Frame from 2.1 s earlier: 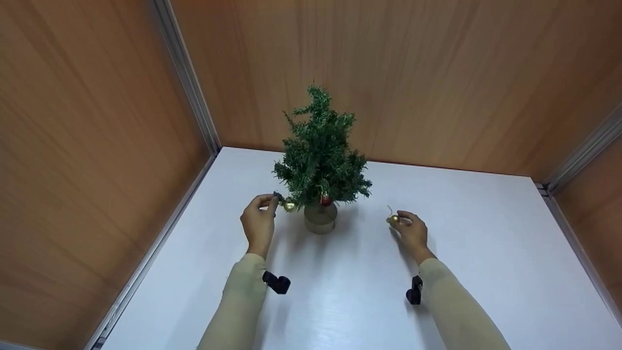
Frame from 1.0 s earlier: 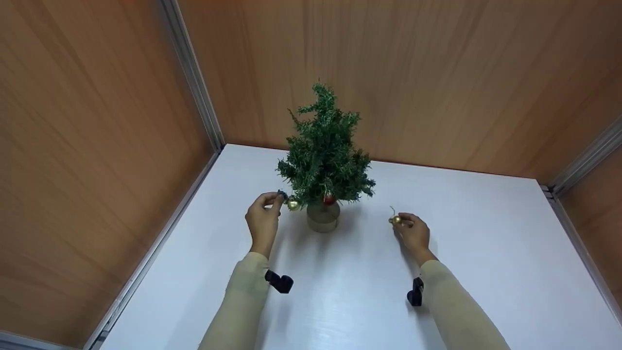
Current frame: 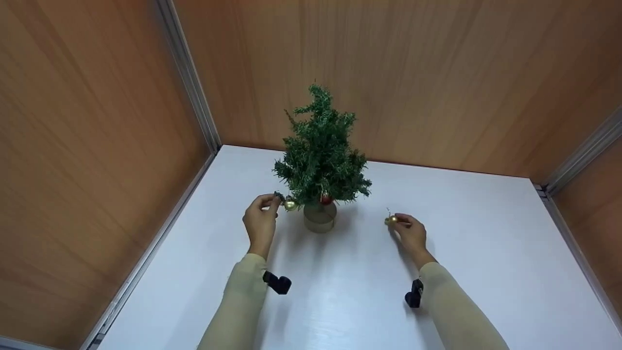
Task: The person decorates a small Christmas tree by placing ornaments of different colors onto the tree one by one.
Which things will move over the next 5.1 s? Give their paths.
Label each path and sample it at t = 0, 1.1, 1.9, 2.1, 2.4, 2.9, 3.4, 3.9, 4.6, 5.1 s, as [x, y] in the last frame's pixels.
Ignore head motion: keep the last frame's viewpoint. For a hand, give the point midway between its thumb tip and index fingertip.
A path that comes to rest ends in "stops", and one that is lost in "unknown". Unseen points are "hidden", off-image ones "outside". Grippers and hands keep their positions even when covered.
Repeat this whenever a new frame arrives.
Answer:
small gold ball ornament: [392, 220] [395, 219] [396, 216] [396, 214] [396, 213] [400, 210] [401, 209] [400, 206] [402, 201] [401, 200]
left hand: [274, 197] [275, 196] [276, 197] [276, 197] [276, 197] [276, 199] [275, 200] [275, 198] [274, 199] [280, 213]
right hand: [388, 219] [389, 217] [389, 215] [390, 213] [391, 212] [395, 209] [396, 207] [395, 205] [397, 200] [394, 199]

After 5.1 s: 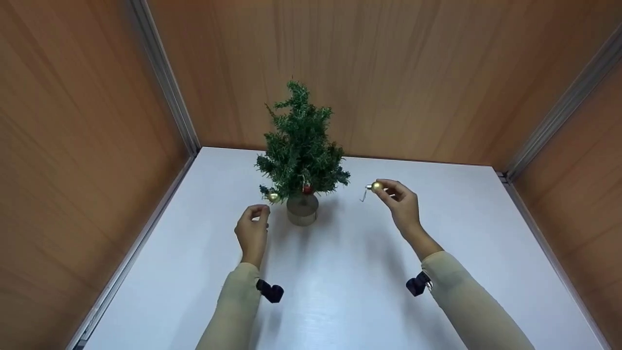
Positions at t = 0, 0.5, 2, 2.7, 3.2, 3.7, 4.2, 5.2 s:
small gold ball ornament: [377, 187] [374, 186] [366, 189] [364, 190] [366, 193] [364, 198] [359, 206] [346, 215]
left hand: [263, 206] [291, 216] [349, 198] [348, 198] [347, 197] stops
right hand: [371, 186] [368, 185] [362, 187] [359, 189] [361, 191] [359, 196] [354, 205] [351, 202]

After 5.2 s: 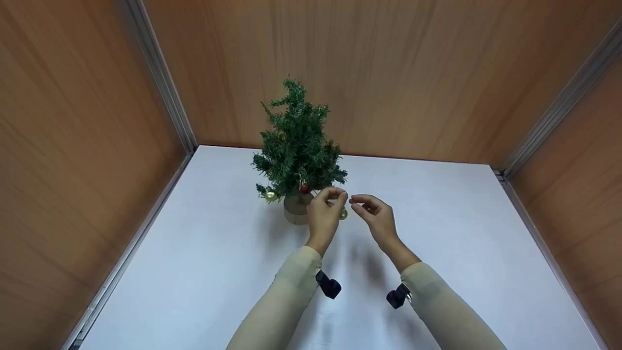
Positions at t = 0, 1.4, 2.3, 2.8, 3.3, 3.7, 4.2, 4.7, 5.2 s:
small gold ball ornament: [343, 214] [341, 214] [344, 210] [345, 204] [343, 201] [343, 200] [340, 196] stops
left hand: [341, 193] [339, 197] [342, 190] [341, 187] [339, 187] [339, 184] [337, 181] stops
right hand: [347, 201] [341, 197] [345, 191] [345, 185] [345, 182] [345, 181] [343, 178] stops

